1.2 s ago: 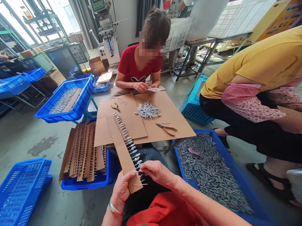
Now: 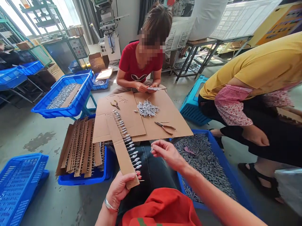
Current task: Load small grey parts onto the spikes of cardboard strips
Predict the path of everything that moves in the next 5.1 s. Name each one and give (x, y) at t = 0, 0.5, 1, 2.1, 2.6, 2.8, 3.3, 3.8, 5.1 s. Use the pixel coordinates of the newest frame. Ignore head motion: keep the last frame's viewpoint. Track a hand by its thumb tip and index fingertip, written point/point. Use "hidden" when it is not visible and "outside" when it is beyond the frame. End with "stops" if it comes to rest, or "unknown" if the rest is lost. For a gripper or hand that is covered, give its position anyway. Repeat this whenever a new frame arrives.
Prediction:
small grey part: (152, 148) (143, 168) (140, 168) (137, 165) (138, 165) stops
small grey part: hidden hidden hidden hidden hidden hidden (155, 145) (144, 175) (144, 177)
right hand: (152, 143)/(151, 145) (142, 163)/(144, 169) (140, 164)/(144, 173) (137, 169)/(142, 171) unknown

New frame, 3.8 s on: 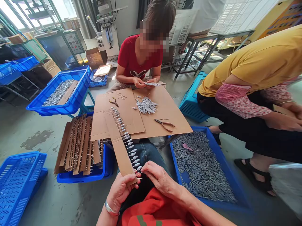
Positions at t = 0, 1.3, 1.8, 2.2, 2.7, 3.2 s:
small grey part: hidden hidden hidden hidden (159, 114) (150, 174)
right hand: (145, 171)/(142, 175) (142, 173)/(143, 178) (146, 153)/(146, 155) (154, 107)/(152, 108) (159, 113)/(156, 113) (149, 173)/(150, 174)

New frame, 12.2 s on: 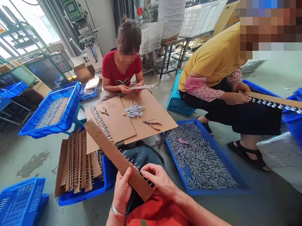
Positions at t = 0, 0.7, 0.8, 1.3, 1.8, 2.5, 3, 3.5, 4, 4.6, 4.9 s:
brown cardboard strip with bare spikes: (118, 159) (116, 160) (116, 160) (112, 161) (111, 166) (117, 174) (107, 171) (115, 173) (117, 172) stops
thin wooden spike: hidden hidden hidden (143, 172) (153, 161) (148, 174) (144, 176) (140, 178) (140, 189) (139, 191) (140, 189)
left hand: (131, 169)/(131, 166) (132, 172)/(131, 169) (132, 173)/(131, 169) (133, 173)/(131, 169) (124, 171)/(123, 169) (124, 175)/(123, 174) (119, 177)/(117, 175) (123, 181)/(123, 178) (127, 181)/(127, 179) stops
right hand: (142, 172)/(142, 176) (145, 173)/(143, 176) (146, 174)/(144, 177) (147, 171)/(147, 176) (158, 156)/(159, 160) (147, 167)/(149, 171) (161, 184)/(163, 190) (144, 179)/(141, 182) (144, 184)/(144, 189) (140, 188)/(142, 195) (147, 192)/(145, 192)

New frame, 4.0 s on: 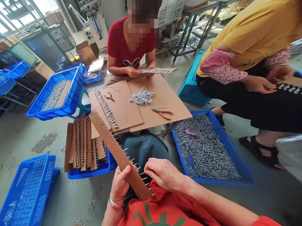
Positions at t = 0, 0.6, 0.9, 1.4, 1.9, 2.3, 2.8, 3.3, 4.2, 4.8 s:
brown cardboard strip with bare spikes: (120, 157) (122, 157) (121, 158) (121, 160) (122, 159) (123, 158) (124, 158) (121, 154) (125, 162) (131, 156)
thin wooden spike: (143, 174) (141, 176) (143, 174) (149, 161) (144, 177) (145, 177) (145, 178) (144, 173) hidden hidden
right hand: (146, 170)/(147, 174) (143, 173)/(145, 179) (149, 177)/(147, 177) (150, 164)/(151, 170) (149, 173)/(146, 178) (149, 174)/(148, 180) (149, 174)/(148, 181) (147, 176)/(149, 183) (144, 173)/(148, 180) unknown

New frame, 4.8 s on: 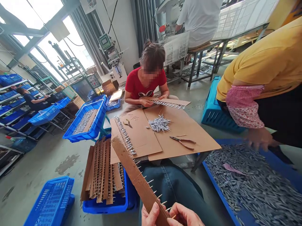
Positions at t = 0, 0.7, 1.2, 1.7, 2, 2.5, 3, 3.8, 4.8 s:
brown cardboard strip with bare spikes: (153, 190) (160, 181) (160, 176) (163, 180) (163, 180) (162, 180) (163, 181) (167, 186) (168, 187)
thin wooden spike: hidden hidden hidden (163, 160) (163, 160) (164, 159) (163, 159) (166, 161) (182, 170)

